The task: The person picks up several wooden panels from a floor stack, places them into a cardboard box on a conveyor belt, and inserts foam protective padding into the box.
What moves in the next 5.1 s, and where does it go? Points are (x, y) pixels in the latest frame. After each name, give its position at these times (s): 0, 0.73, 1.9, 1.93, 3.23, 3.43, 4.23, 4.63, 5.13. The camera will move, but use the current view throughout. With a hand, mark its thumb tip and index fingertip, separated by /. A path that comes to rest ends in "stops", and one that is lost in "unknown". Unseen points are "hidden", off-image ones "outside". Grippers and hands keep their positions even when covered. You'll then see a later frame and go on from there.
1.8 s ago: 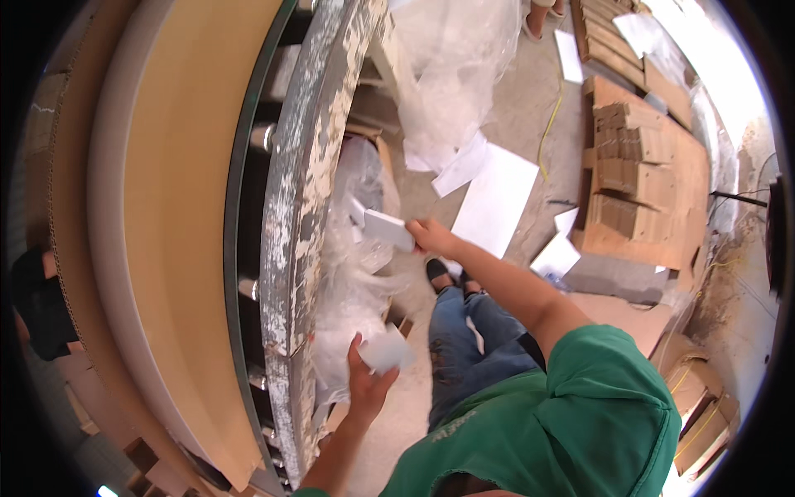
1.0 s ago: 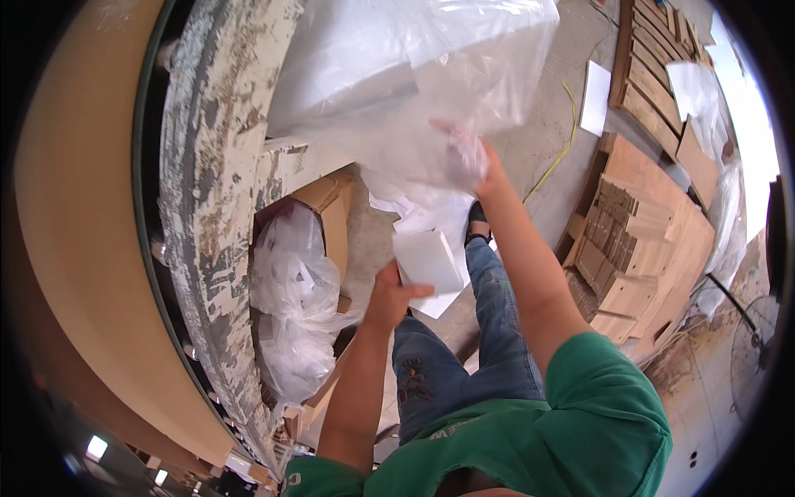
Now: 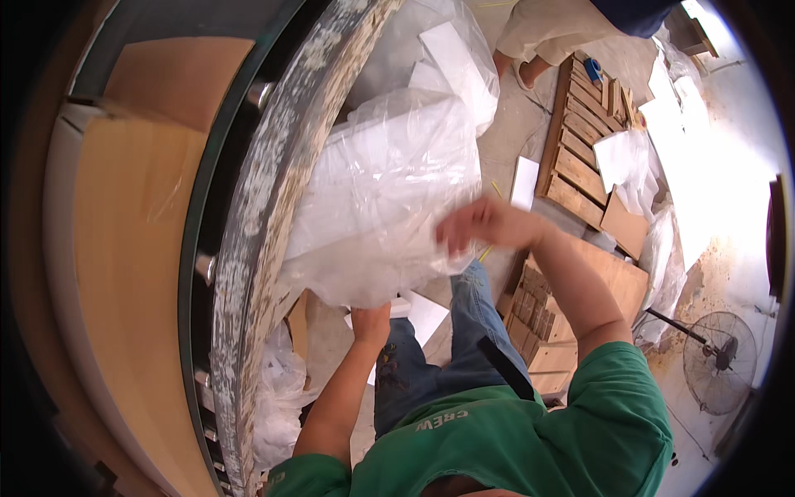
small white foam block: (395, 306) (449, 369) (467, 353) (469, 353) (482, 395) (467, 408) (490, 389) (466, 432) (439, 474)
large white foam sheet: (366, 205) (403, 209) (432, 220) (434, 220) (456, 342) (447, 374) (475, 386) (467, 402) (421, 398)
medium rectangular white foam slab: (453, 65) (453, 65) (413, 87) (412, 85) (482, 37) (476, 54) (494, 66) (497, 240) (446, 442)
clear plastic bag of large foam sheets: (379, 199) (376, 238) (377, 230) (378, 228) (393, 235) (395, 253) (409, 273) (412, 319) (415, 306)
clear plastic bag of foam slabs: (435, 56) (435, 56) (435, 56) (435, 56) (465, 53) (463, 67) (477, 93) (581, 300) outside
left hand: (383, 307)/(387, 291) (453, 386)/(434, 376) (488, 368)/(461, 363) (489, 367)/(461, 362) (490, 411)/(475, 405) (479, 419)/(462, 420) (499, 404)/(484, 405) (443, 404)/(439, 403) (435, 407)/(425, 401)
right hand: (454, 237)/(444, 241) (485, 116)/(484, 113) (423, 83)/(417, 83) (424, 81)/(419, 83) outside (481, 11)/(480, 1) (499, 44)/(476, 21) (512, 135)/(496, 113) (480, 356)/(473, 345)

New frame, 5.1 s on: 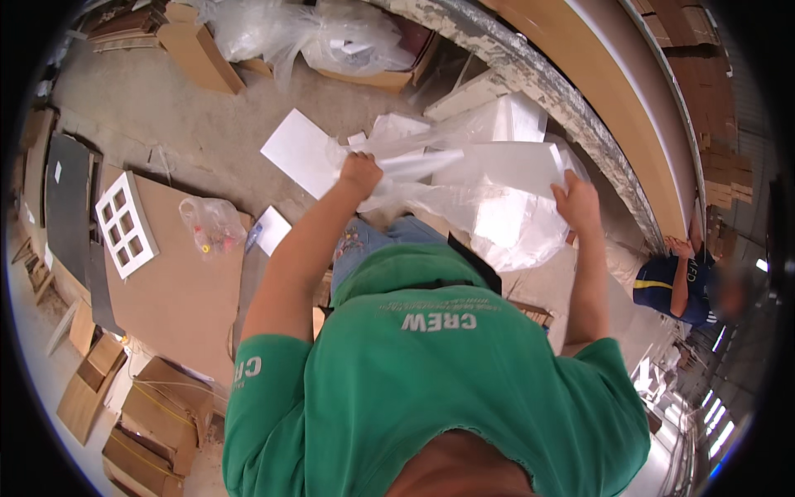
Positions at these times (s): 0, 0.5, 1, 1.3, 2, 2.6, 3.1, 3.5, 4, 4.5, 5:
small white foam block: (293, 197) (220, 176) (124, 256) (76, 234) (37, 209) hidden hidden hidden hidden hidden hidden
small white foam block: hidden hidden (143, 267) (87, 237) (44, 205) hidden hidden hidden hidden hidden hidden
large white foam sheet: (416, 164) (285, 128) (100, 170) (65, 172) (33, 158) hidden hidden hidden hidden hidden hidden
medium rectangular white foam slab: (515, 168) (499, 169) (265, 62) (162, 57) (66, 68) hidden hidden hidden hidden hidden hidden
clear plastic bag of large foam sheets: (478, 162) (473, 139) (473, 139) hidden hidden hidden hidden hidden hidden hidden hidden
left hand: (365, 185)/(368, 175) (230, 202)/(217, 190) (131, 258)/(127, 258) (80, 233)/(80, 236) (37, 208)/(41, 206) unknown
right hand: (552, 185)/(562, 180) (531, 173)/(540, 168) (326, 53)/(330, 16) (192, 26)/(194, 10) unknown

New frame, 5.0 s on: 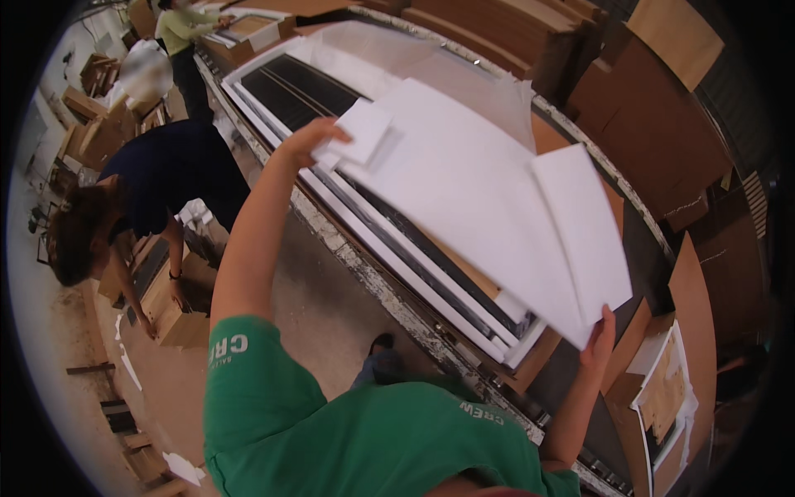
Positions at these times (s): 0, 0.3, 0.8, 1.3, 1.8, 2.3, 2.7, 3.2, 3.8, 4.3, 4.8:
small white foam block: (360, 130) (372, 121) (362, 92) (393, 173) (414, 191) (409, 187) (418, 199) (414, 201) (318, 198) (322, 273) (349, 213)
small white foam block: (333, 149) (349, 132) (343, 98) (366, 188) (388, 205) (379, 198) (389, 205) (383, 204) (285, 212) (299, 298) (335, 261)
large white foam sheet: (466, 199) (451, 183) (475, 163) (450, 206) stops
medium rectangular white foam slab: (584, 230) (553, 219) (576, 206) (532, 236) (542, 240) (522, 212) (557, 171) (514, 69) (463, 316) (483, 120) (483, 273)
thin translucent foam wrap: (429, 68) (429, 68) (429, 68) (429, 68) (429, 68) (429, 68) (429, 68) (427, 77) (418, 98) (397, 98) (317, 135)
left hand: (349, 138)/(358, 130) (367, 122)/(368, 120) (359, 83)/(364, 86) (379, 183)/(381, 166) (402, 202)/(401, 189) (394, 198)/(399, 186) (401, 204)/(403, 190) (398, 205)/(402, 197) (298, 212)/(313, 191) (304, 294)/(326, 265) (342, 247)/(356, 216)
right hand: (611, 307)/(604, 296) (581, 289)/(577, 281) (612, 268)/(604, 262) (552, 301)/(548, 297) (575, 300)/(570, 298) (554, 278)/(553, 273) (582, 245)/(581, 235) (538, 113)/(529, 113) (553, 290)/(537, 277) (533, 184)/(523, 179) (539, 325)/(532, 319)

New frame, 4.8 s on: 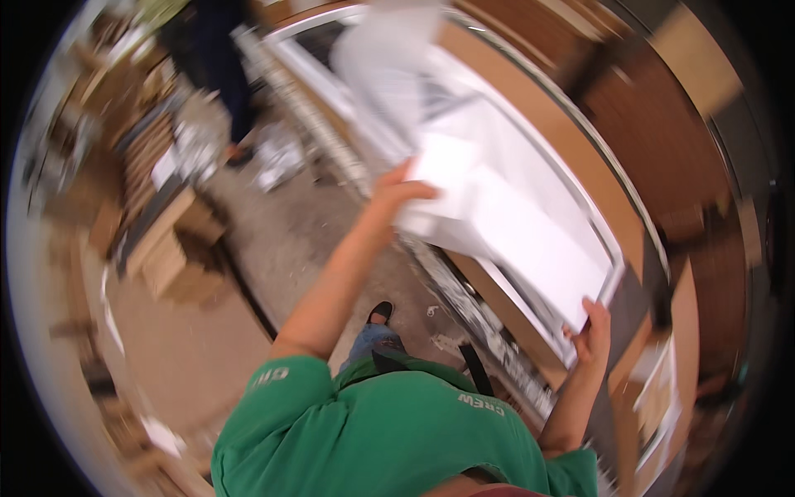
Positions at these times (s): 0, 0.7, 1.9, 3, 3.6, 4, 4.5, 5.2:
small white foam block: (445, 168) (570, 327) (659, 437) (645, 448) (643, 452) (641, 457) (656, 429) (655, 439)
small white foam block: (420, 214) hidden (648, 442) (640, 450) (642, 455) (638, 458) (646, 442) (650, 439)
medium rectangular white foam slab: (540, 248) (593, 446) (644, 445) (645, 438) (645, 443) (644, 442) (648, 448) (653, 450)
thin translucent foam wrap: (397, 87) (536, 202) (597, 192) stops
left hand: (438, 199)/(443, 172) (561, 352)/(573, 328) (658, 441)/(653, 437) (644, 453)/(647, 441) (642, 457)/(644, 447) (639, 463)/(638, 454) (653, 438)/(652, 430) (647, 442)/(653, 428)
right hand: (587, 300)/(578, 296) (571, 490)/(570, 481) (648, 452)/(648, 450) (644, 445)/(644, 443) (652, 431)/(658, 425) (653, 429)/(659, 422) (656, 435)/(660, 430) (648, 451)/(654, 439)

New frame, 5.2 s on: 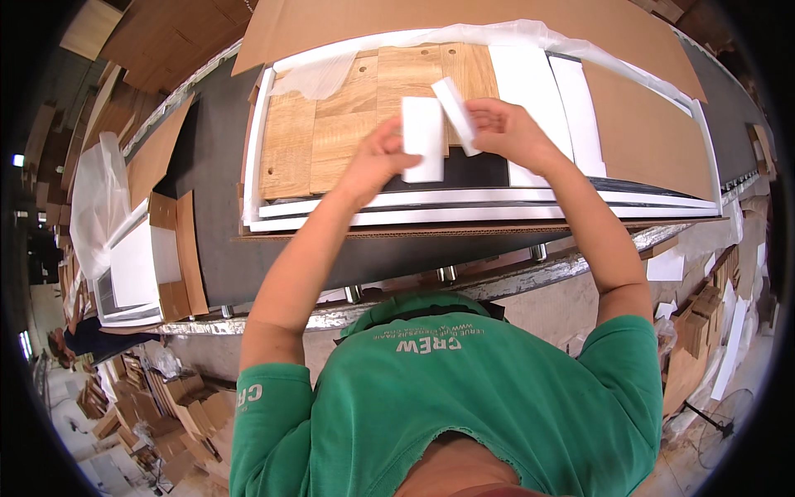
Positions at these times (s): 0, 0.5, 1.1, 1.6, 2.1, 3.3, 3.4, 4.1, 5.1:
small white foam block: (456, 116) (482, 165) (492, 159) (509, 149) stops
small white foam block: (422, 139) (428, 171) (439, 175) (449, 157) stops
brown cardboard panel: hidden hidden hidden hidden hidden (654, 256) (654, 256) (657, 250) (619, 300)
left hand: (415, 155)/(408, 119) (411, 166)/(424, 154) (429, 181)/(430, 162) (427, 177)/(425, 156) (289, 294)/(283, 295) (578, 273)/(584, 269) (579, 270)/(586, 267) (568, 270)/(574, 269) (585, 274)/(593, 266)
right hand: (477, 148)/(471, 113) (513, 185)/(499, 156) (513, 179)/(508, 152) (522, 160)/(521, 134) (491, 171)/(485, 151) (644, 276)/(639, 278) (645, 273)/(640, 276) (644, 258)/(638, 260) (621, 311)/(615, 314)

